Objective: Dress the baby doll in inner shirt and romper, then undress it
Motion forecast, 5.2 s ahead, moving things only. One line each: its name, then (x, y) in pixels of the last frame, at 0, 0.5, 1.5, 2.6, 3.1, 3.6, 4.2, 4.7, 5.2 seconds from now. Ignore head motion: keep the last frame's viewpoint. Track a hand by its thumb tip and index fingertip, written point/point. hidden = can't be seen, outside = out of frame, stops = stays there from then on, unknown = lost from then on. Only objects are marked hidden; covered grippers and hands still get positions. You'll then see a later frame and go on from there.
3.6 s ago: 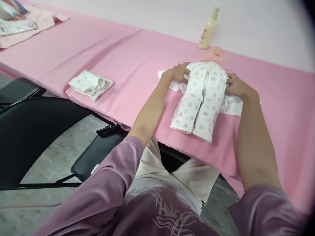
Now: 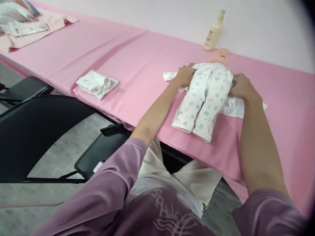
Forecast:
white patterned baby pants: (203, 100) (205, 99) (204, 99) (204, 100) (204, 99) (208, 105) stops
left hand: (203, 78)/(199, 76) (198, 80)/(199, 74) (200, 78)/(200, 72) (193, 78)/(195, 74) (198, 65)/(197, 69) (189, 89)/(192, 85) (194, 96)/(193, 93) (198, 94)/(193, 95) (197, 98)/(195, 98)

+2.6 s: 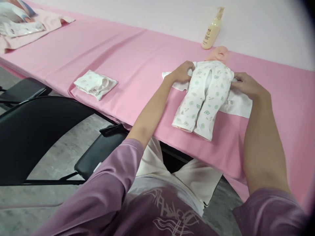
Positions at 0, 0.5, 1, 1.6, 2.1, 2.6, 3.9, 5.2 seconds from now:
white patterned baby pants: (203, 98) (203, 98) (209, 104) stops
white patterned long-sleeved baby shirt: (210, 85) (210, 85) (210, 83) (210, 84) (211, 84) (212, 84) (221, 80) (205, 81)
left hand: (192, 77)/(194, 72) (197, 64)/(196, 68) (188, 88)/(191, 84) (194, 95)/(193, 92) (197, 93)/(192, 94) (197, 97)/(195, 97) (211, 68)/(211, 65) (196, 86)/(197, 86)

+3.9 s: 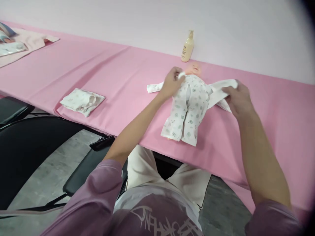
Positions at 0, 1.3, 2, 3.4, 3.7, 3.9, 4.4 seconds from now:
white patterned long-sleeved baby shirt: (196, 90) (185, 91) (185, 91) (189, 90) stops
left hand: (187, 82)/(186, 79) (176, 97)/(178, 97) (164, 103)/(167, 96) (184, 107)/(184, 100) (182, 103)/(185, 103) (193, 101)/(190, 99) (190, 96)/(183, 103)
right hand: (218, 93)/(223, 90) (178, 78)/(185, 74) (185, 70)/(186, 64) (209, 79)/(213, 82) (203, 83)/(209, 93) (203, 82)/(207, 85) (199, 69)/(201, 75)

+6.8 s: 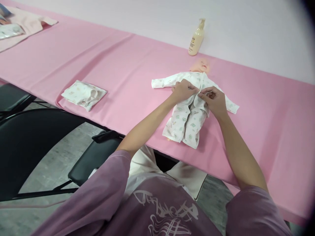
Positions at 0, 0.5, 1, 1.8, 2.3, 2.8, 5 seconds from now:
right hand: (198, 94)/(202, 93) (196, 94)/(202, 92) (196, 93)/(200, 93) (197, 92)/(199, 93) (195, 89)/(201, 87) (196, 92)/(198, 90) (200, 84)/(204, 82)

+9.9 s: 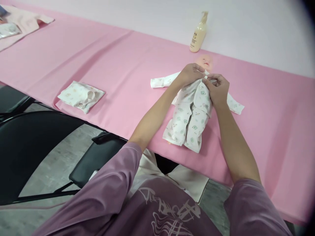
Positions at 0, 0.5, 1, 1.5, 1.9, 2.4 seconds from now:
left hand: (204, 76)/(203, 73) (201, 72)/(202, 70) (203, 71)/(202, 71) stops
right hand: (202, 78)/(206, 77) (209, 74)/(207, 70) (201, 71)/(207, 71) (200, 72)/(204, 74) stops

